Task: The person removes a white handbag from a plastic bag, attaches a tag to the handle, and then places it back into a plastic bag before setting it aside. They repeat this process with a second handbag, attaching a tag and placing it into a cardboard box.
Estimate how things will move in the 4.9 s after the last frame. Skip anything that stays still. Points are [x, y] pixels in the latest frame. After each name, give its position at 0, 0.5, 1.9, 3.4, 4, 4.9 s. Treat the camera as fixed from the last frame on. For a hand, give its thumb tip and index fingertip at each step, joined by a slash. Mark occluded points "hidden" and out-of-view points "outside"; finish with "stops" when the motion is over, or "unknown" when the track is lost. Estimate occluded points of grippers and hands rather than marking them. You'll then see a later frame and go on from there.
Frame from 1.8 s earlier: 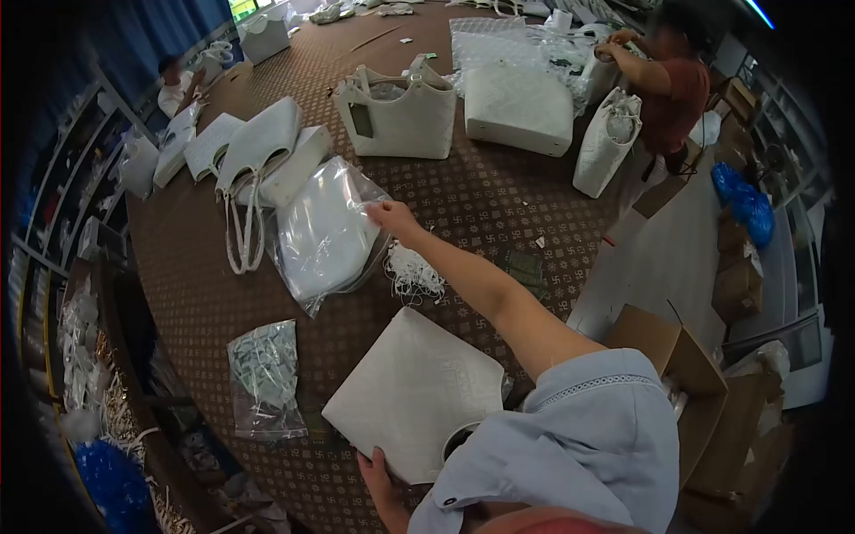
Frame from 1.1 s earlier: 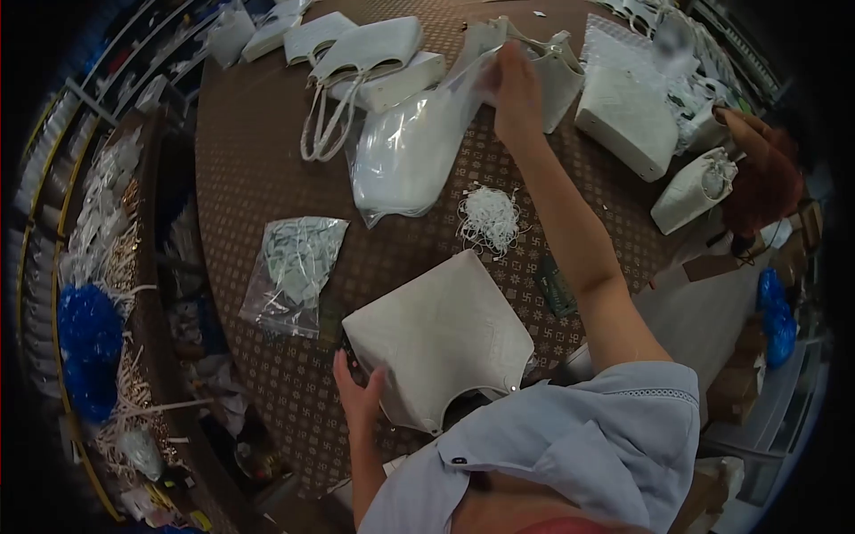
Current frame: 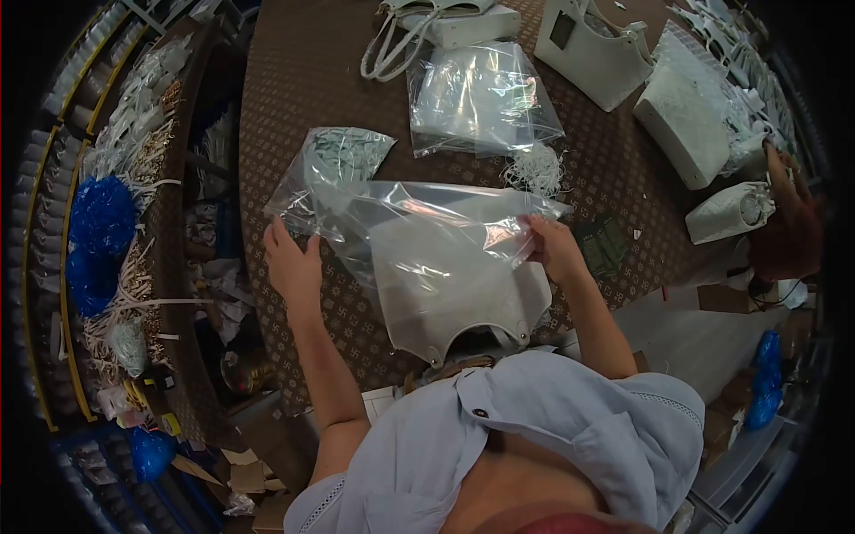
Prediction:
clear plastic zip bag: [414, 234] [482, 86] [477, 188] [432, 209] [433, 202] [442, 204]
left hand: [313, 234]/[275, 220] [291, 141]/[250, 133] [403, 201]/[397, 182] [463, 254]/[459, 244] [454, 253]/[453, 246] [428, 245]/[427, 241]
right hand: [533, 216]/[517, 219] [571, 136]/[544, 125] [508, 239]/[498, 247] [472, 238]/[465, 245] [466, 245]/[461, 247] [484, 231]/[486, 226]

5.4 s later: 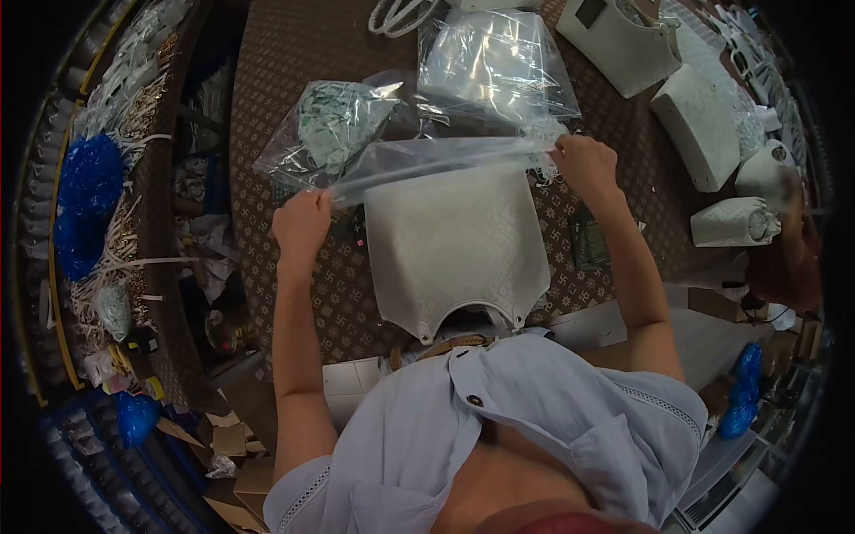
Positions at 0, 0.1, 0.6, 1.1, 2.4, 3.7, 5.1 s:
clear plastic zip bag: [441, 158] [434, 132] [444, 114] [449, 146] [454, 229] [442, 216] [437, 243]
white embossed handbag: [454, 247] [454, 247] [454, 247] [457, 251] [458, 254] [439, 234] [445, 247]
left hand: [321, 199]/[321, 199] [300, 155]/[299, 150] [350, 161]/[350, 156] [368, 194]/[367, 193] [379, 324]/[377, 309] [266, 227]/[239, 183] [345, 317]/[338, 271]
right hand: [556, 150]/[565, 152] [568, 109]/[576, 111] [542, 127]/[528, 124] [532, 173]/[529, 176] [552, 286]/[551, 260] [560, 272]/[556, 241] [606, 243]/[602, 217]

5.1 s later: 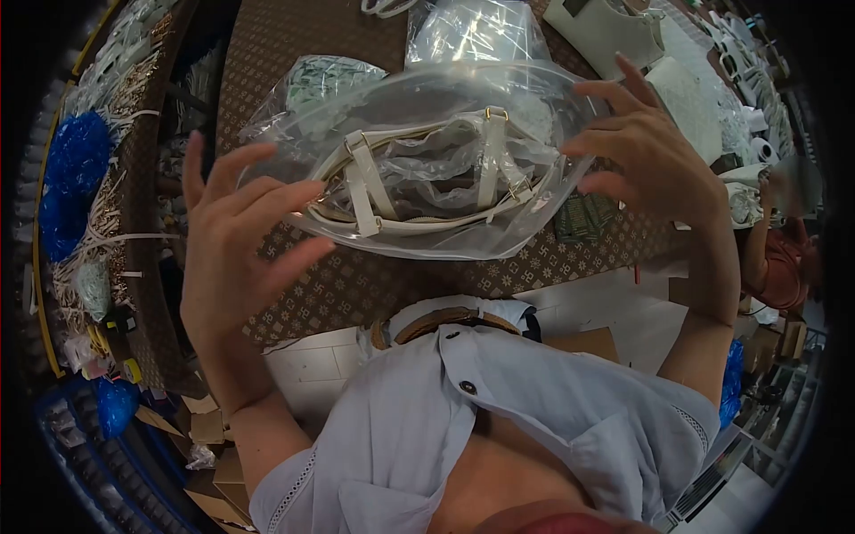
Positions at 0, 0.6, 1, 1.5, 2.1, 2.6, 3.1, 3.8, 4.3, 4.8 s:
clear plastic zip bag: [421, 163] [433, 159] [458, 163] [451, 174] [427, 168] [417, 172] [397, 197] [405, 191] [415, 203] [428, 230]
white embossed handbag: [425, 180] [425, 180] [425, 180] [425, 180] [425, 180] [425, 180] [429, 211] [406, 208] [415, 214] [425, 234]
left hand: [325, 240]/[322, 187] [241, 209]/[230, 199] [266, 231]/[242, 213] [593, 172]/[592, 141] [605, 159]/[602, 156] [499, 167]/[503, 160] [442, 180]/[436, 176] [352, 188]/[306, 137] [378, 157]/[319, 136] [364, 150]/[372, 115]
right hand: [586, 179]/[582, 155] [623, 141]/[626, 125] [602, 147]/[608, 141] [602, 162]/[613, 157] [607, 169]/[618, 164] [613, 175]/[626, 156] [567, 173]/[572, 169] [530, 105]/[491, 99] [388, 127]/[356, 121] [400, 205]/[410, 174]

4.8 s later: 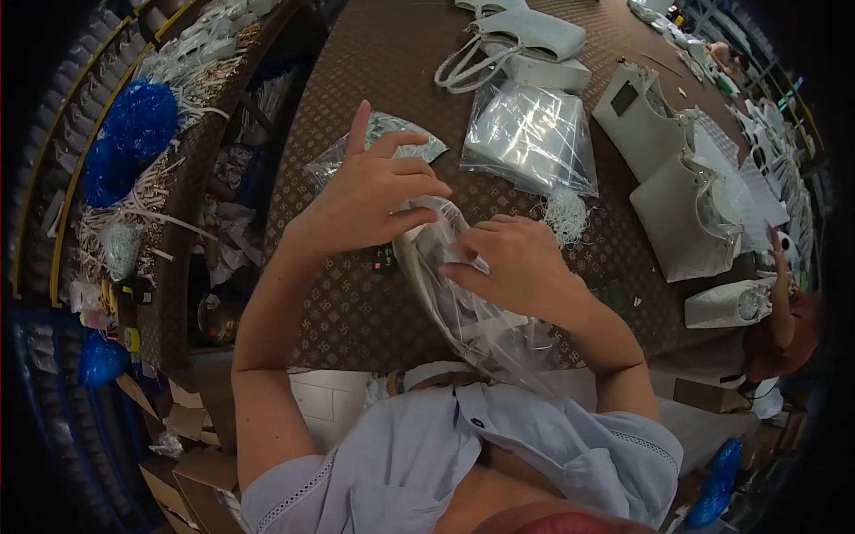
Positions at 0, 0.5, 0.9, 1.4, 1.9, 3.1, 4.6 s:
clear plastic zip bag: [470, 294] [483, 307] [459, 308] [562, 480] outside hidden hidden
white embossed handbag: [468, 296] [475, 312] [455, 320] [543, 478] outside hidden hidden
white embossed handbag: [684, 220] [684, 220] [684, 220] [684, 220] [684, 220] [684, 220] [533, 252]
left hand: [429, 219]/[442, 192] [395, 198]/[390, 191] [303, 135]/[307, 116] [470, 315]/[523, 273] [530, 385]/[541, 374] [419, 340]/[426, 327] [463, 298]/[459, 246]
right hand: [450, 270]/[461, 246] [485, 264]/[494, 260] [516, 324]/[525, 316] [578, 502]/[585, 493] outside [670, 230]/[696, 219] [558, 296]/[556, 285]

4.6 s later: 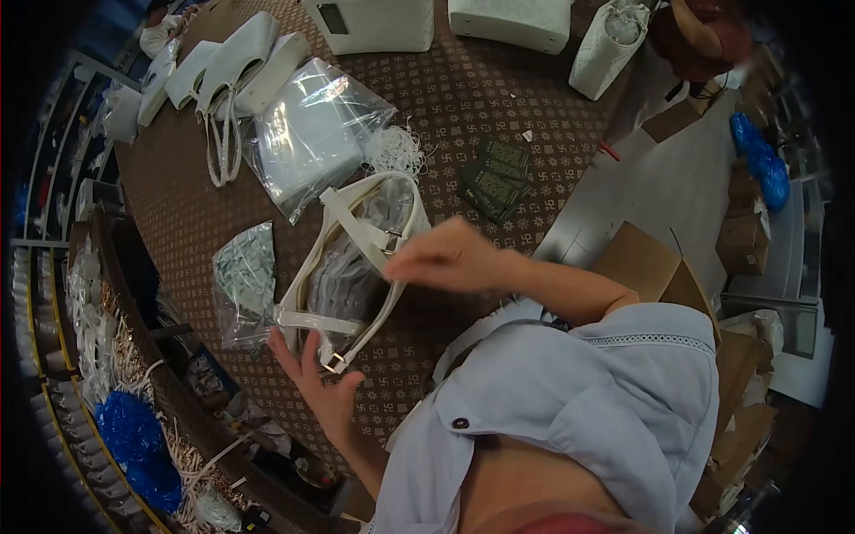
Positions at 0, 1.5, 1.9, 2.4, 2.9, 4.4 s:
white embossed handbag: [354, 267] [314, 259] stops
dark green hang tag: hidden [414, 268] [431, 270] [422, 311] [388, 305] [401, 362]
white tag string: hidden [428, 158] [398, 218] [411, 257] [427, 265] [380, 331]
left hand: [342, 369]/[306, 331] [408, 266]/[394, 250] [426, 241]/[420, 235] [418, 281]/[417, 278] [390, 303]/[363, 272] [381, 348]/[379, 327]
right hand: [404, 278]/[394, 272] [437, 154]/[439, 149] [414, 231]/[417, 236] [429, 282]/[408, 275] [426, 268]/[429, 268] [389, 332]/[397, 325]

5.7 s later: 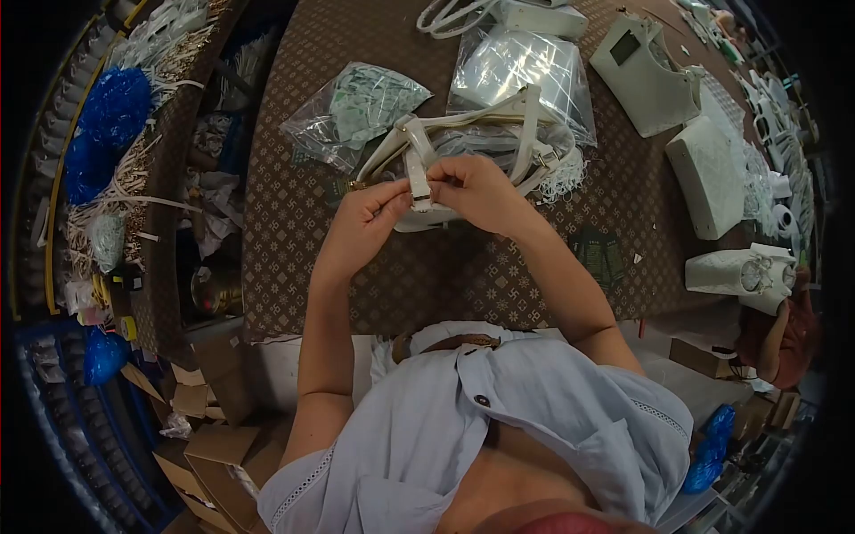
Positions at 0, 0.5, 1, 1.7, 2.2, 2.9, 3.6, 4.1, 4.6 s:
dark green hang tag: [417, 214] hidden hidden [430, 219] [427, 238] [450, 240] [418, 250] [424, 248] [441, 267]
white tag string: [418, 191] [407, 201] [411, 215] [429, 207] [438, 214] [440, 209] [424, 212] [427, 210] [436, 223]
left hand: [409, 200]/[416, 190] [386, 200]/[386, 198] [415, 229]/[416, 231] [420, 227]/[410, 219] [432, 245]/[428, 233] [419, 220]/[426, 215] [410, 214]/[420, 207] [412, 214]/[422, 203] [427, 237]/[430, 225]
right hand: [430, 195]/[430, 195] [447, 190]/[440, 171] [424, 243]/[415, 219] [438, 211]/[441, 206] [455, 217]/[455, 213] [453, 220]/[460, 215] [440, 214]/[442, 210] [439, 211]/[441, 205] [446, 229]/[448, 212]

